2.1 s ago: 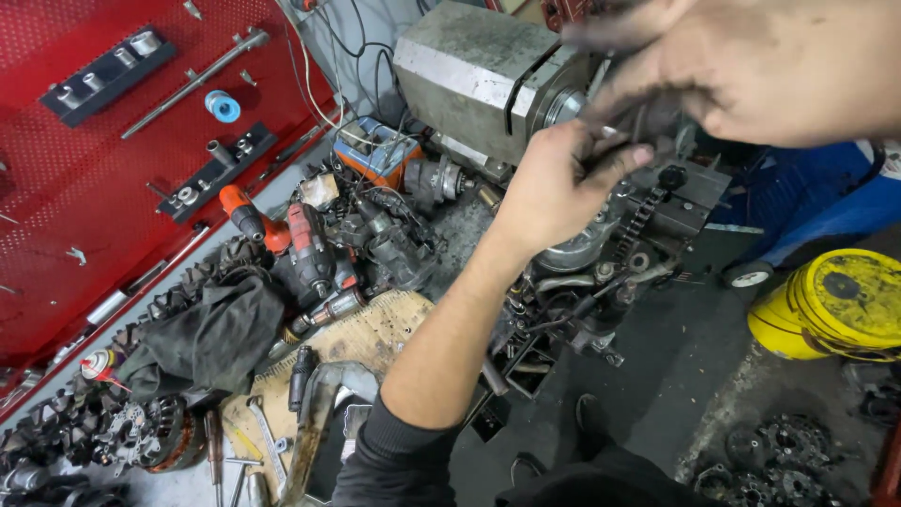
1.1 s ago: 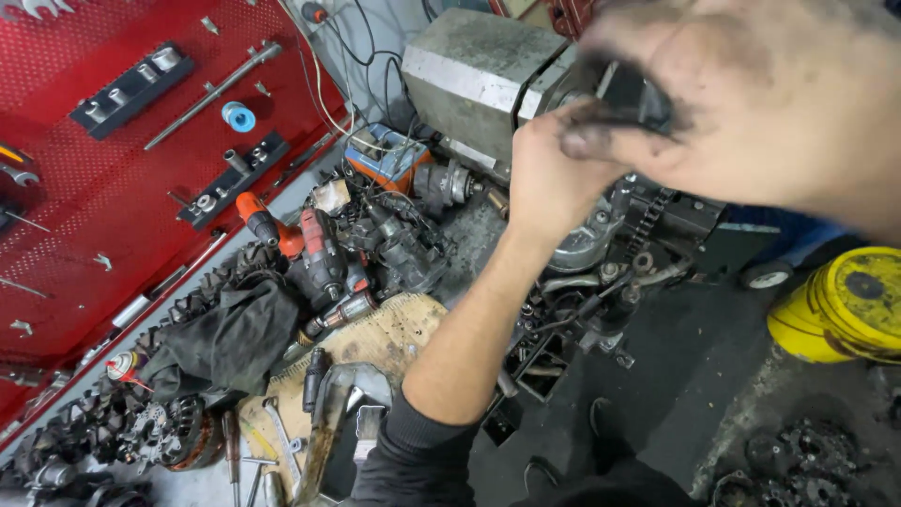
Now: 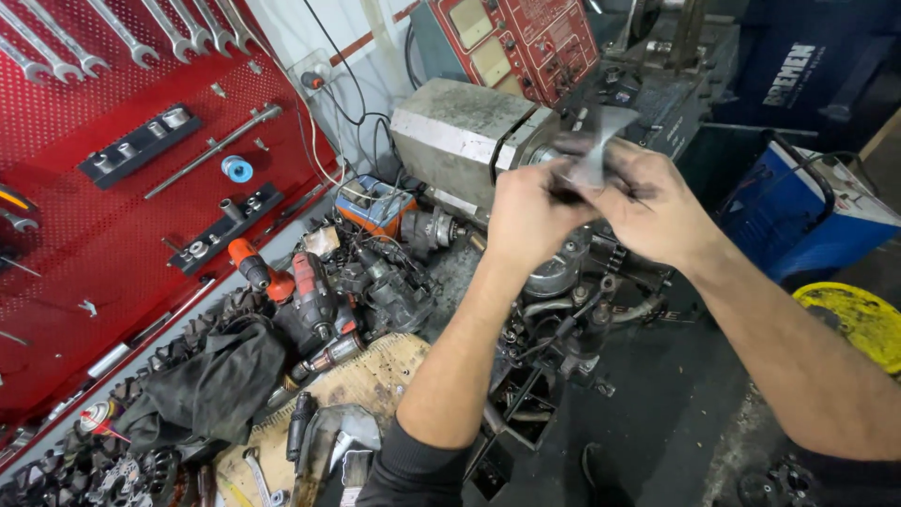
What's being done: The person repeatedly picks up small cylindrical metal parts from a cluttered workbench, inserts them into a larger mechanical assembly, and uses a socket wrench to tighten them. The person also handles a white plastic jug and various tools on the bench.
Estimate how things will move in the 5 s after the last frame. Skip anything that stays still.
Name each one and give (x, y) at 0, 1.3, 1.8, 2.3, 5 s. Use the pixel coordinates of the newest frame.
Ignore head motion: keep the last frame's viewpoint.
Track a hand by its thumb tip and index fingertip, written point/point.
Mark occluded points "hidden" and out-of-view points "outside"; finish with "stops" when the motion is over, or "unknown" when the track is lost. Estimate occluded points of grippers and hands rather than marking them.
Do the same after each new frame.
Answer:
T-handle socket wrench: (591, 158) (586, 152) (627, 207) (519, 296) hidden
left hand: (591, 205)/(587, 189) (589, 243)/(561, 218) (590, 253)/(571, 230) (581, 270)/(541, 249) (437, 479)/(432, 501)
right hand: (579, 172)/(565, 158) (569, 169)/(565, 183) (620, 212)/(612, 215) (533, 305)/(525, 301) unknown

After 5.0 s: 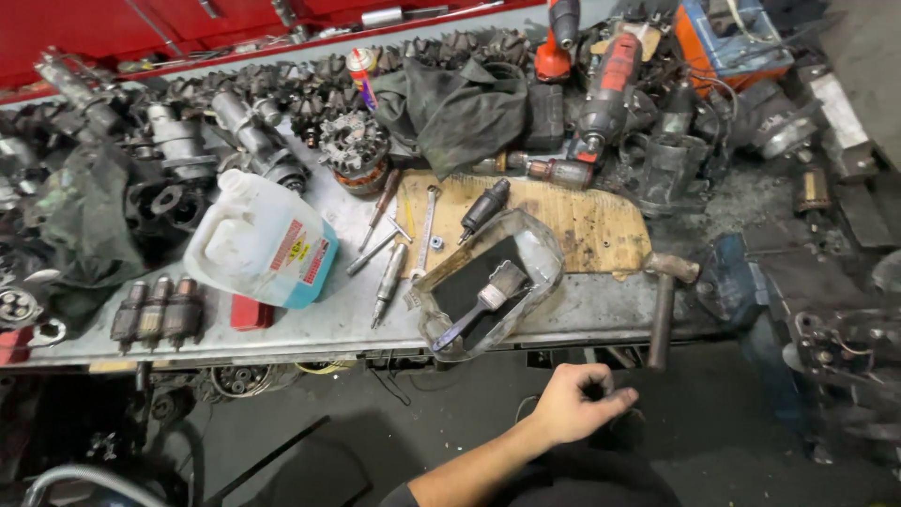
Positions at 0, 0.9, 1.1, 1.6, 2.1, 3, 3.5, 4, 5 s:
silver cylindrical driver tool: (387, 283) (387, 283) (387, 283) (387, 283) (387, 283) (387, 283) (375, 261) (355, 281) (742, 386)
left hand: (628, 396)/(604, 404) (532, 414)/(511, 421) (578, 409)/(557, 413) (871, 378)/(870, 310) (746, 398)/(747, 378) (688, 375)/(682, 339) (384, 268)/(373, 265) (360, 298)/(346, 304) (726, 426)/(717, 373)

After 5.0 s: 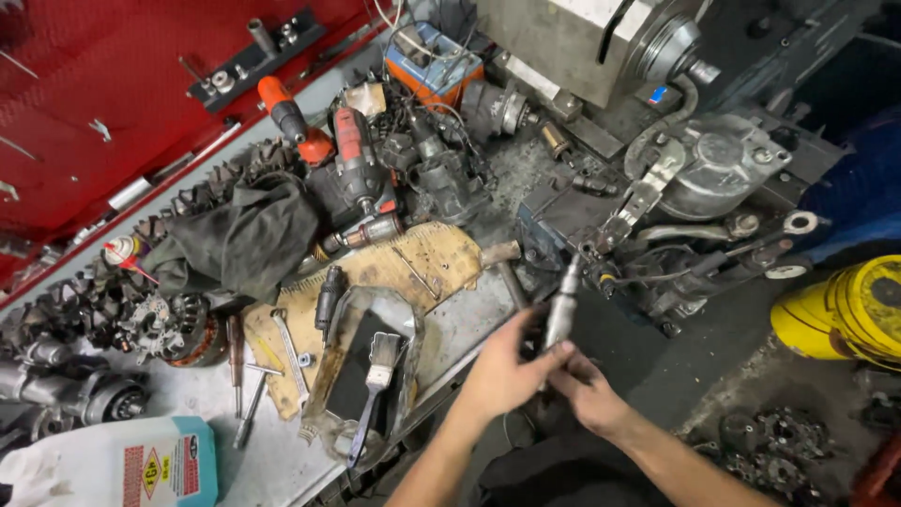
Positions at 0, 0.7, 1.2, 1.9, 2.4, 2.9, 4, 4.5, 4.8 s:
silver cylindrical driver tool: (562, 308) (576, 301) (574, 301) (575, 296) (573, 297) (546, 320) (567, 299) (574, 294) (567, 294)
left hand: (563, 353)/(542, 311) (563, 341)/(555, 301) (561, 342)/(557, 301) (564, 334)/(563, 299) (563, 329)/(550, 310) (558, 319)/(555, 300) (569, 325)/(564, 301) (575, 325)/(554, 279) (571, 332)/(561, 286)
right hand: (552, 372)/(542, 359) (539, 364)/(538, 335) (531, 364)/(530, 339) (526, 356)/(517, 340) (532, 356)/(524, 346) (533, 343)/(521, 333) (544, 353)/(539, 348) (566, 358)/(569, 313) (587, 320)/(564, 311)

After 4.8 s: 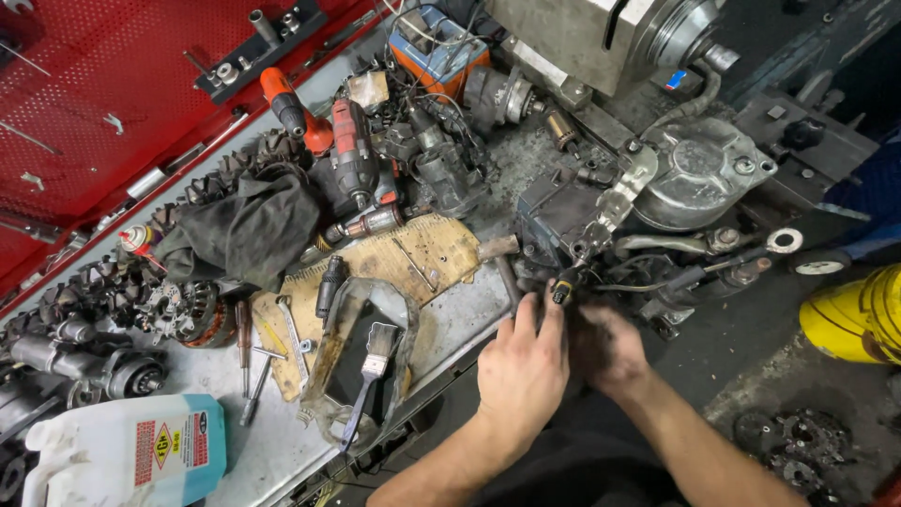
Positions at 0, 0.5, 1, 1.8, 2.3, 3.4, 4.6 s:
silver cylindrical driver tool: (554, 291) (542, 293) (542, 287) (526, 305) (525, 307) (528, 311) (536, 334)
left hand: (556, 328)/(547, 282) (545, 312)/(542, 271) (545, 335)/(516, 303) (516, 329)/(523, 329) (512, 302)/(498, 284) (530, 322)/(518, 299) (490, 236)/(514, 247)
right hand: (585, 314)/(562, 304) (565, 285)/(550, 301) (557, 298)/(544, 294) (578, 382)/(548, 320) (546, 314)/(542, 297) (544, 303)/(523, 308) (545, 312)/(535, 297)

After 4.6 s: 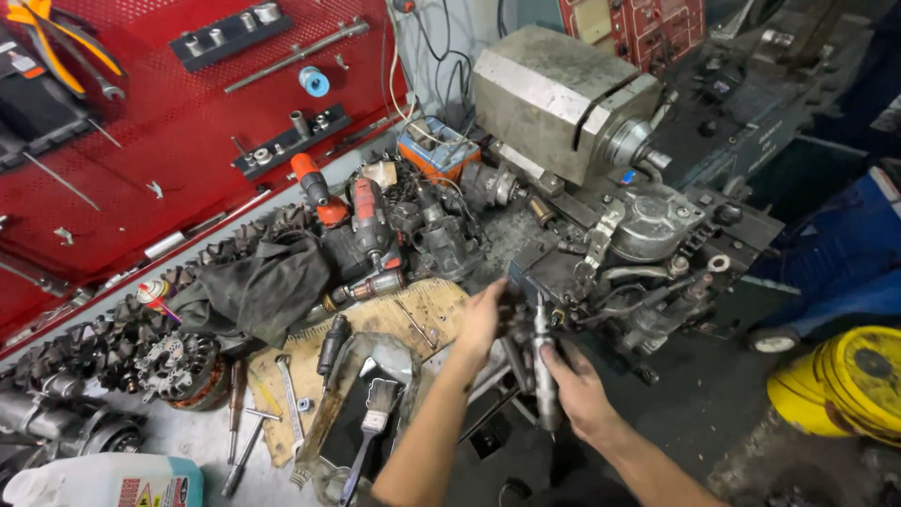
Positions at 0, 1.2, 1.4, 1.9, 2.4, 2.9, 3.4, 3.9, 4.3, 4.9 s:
silver cylindrical driver tool: (543, 359) (439, 351) (438, 346) (420, 374) stops
cut-open clear plastic jug tray: (358, 415) (358, 415) (358, 415) (358, 415) (358, 415) (358, 415) (353, 406) (328, 450) (333, 450) (325, 456)
paintbrush with dark blue handle: (370, 431) (370, 431) (370, 431) (370, 431) (370, 431) (370, 431) (359, 425) (329, 473) (331, 475) (350, 459)
left hand: (499, 281)/(518, 293) (438, 484)/(446, 495) (418, 492)/(429, 504) (376, 469)/(370, 477) (221, 457)/(212, 456) (274, 486)/(286, 492) (318, 487)/(312, 491) outside outside (340, 444)/(332, 445)
right hand: (546, 353)/(536, 342) (424, 348)/(437, 346) (432, 343)/(432, 341) (488, 390)/(483, 385) (576, 399)/(574, 404) (562, 410)/(558, 417) (417, 427)/(409, 400) (411, 448)/(404, 424) (428, 445)/(429, 422) (696, 451)/(694, 455)

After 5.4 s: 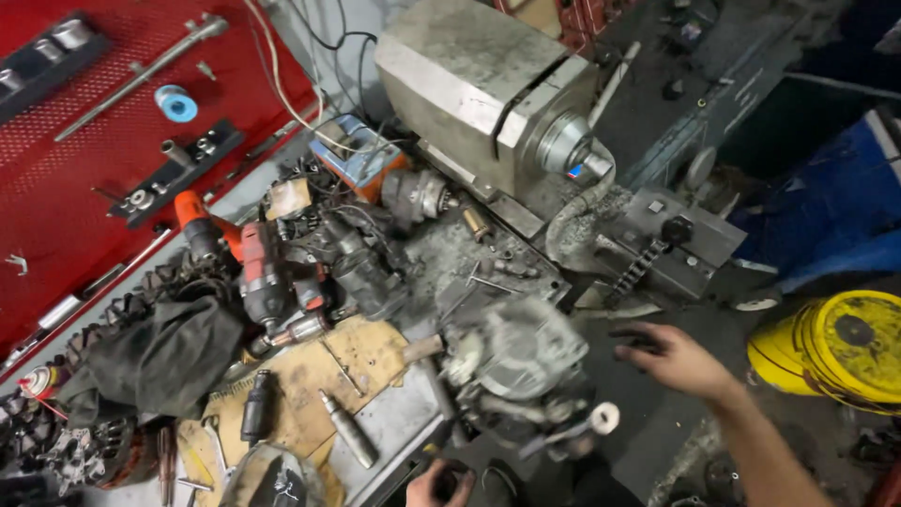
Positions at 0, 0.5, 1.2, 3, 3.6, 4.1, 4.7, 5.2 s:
T-handle socket wrench: (493, 286) (540, 284) hidden hidden (330, 321) (356, 305) (353, 294) (350, 284)
locking pliers: (543, 345) (427, 411) (566, 297) (275, 368) (227, 421) stops
left hand: (469, 476)/(462, 475) (444, 442)/(421, 429) (395, 491)/(388, 481) (323, 381)/(326, 364) (395, 465)/(397, 452) (409, 467)/(410, 456) (305, 397)/(294, 394) (333, 172)/(452, 164)
right hand: (626, 355)/(612, 335) (571, 314)/(569, 300) (679, 280)/(669, 260) unknown

